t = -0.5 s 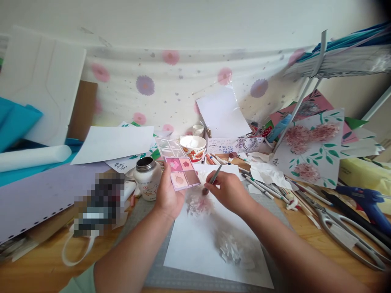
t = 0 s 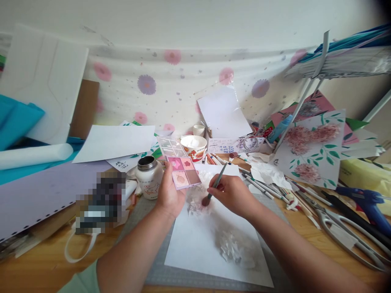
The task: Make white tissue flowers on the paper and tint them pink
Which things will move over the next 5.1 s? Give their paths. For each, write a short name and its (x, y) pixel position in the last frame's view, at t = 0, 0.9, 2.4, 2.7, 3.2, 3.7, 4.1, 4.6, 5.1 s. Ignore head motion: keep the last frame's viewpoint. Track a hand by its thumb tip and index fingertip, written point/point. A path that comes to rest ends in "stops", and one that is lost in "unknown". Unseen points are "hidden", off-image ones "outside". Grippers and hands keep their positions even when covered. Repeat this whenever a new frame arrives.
pink blush palette: (180, 165) (201, 178) (181, 167) (182, 167) (181, 166) (181, 166) (181, 165) (189, 169) (200, 177)
green-handled makeup brush: (215, 184) (225, 167) (214, 177) (214, 182) (214, 181) (208, 187) (207, 184) (238, 159) (223, 166)
left hand: (169, 160)/(182, 154) (188, 171)/(205, 168) (171, 160)/(183, 154) (171, 160)/(184, 154) (170, 160)/(185, 156) (170, 161)/(184, 156) (170, 161)/(185, 156) (179, 164)/(195, 162) (188, 169)/(207, 172)
right hand: (205, 189)/(208, 192) (211, 174)/(209, 173) (201, 184)/(203, 185) (202, 186)/(205, 187) (203, 188)/(206, 189) (201, 192)/(203, 192) (200, 190)/(203, 189) (223, 156)/(223, 164) (209, 170)/(209, 173)

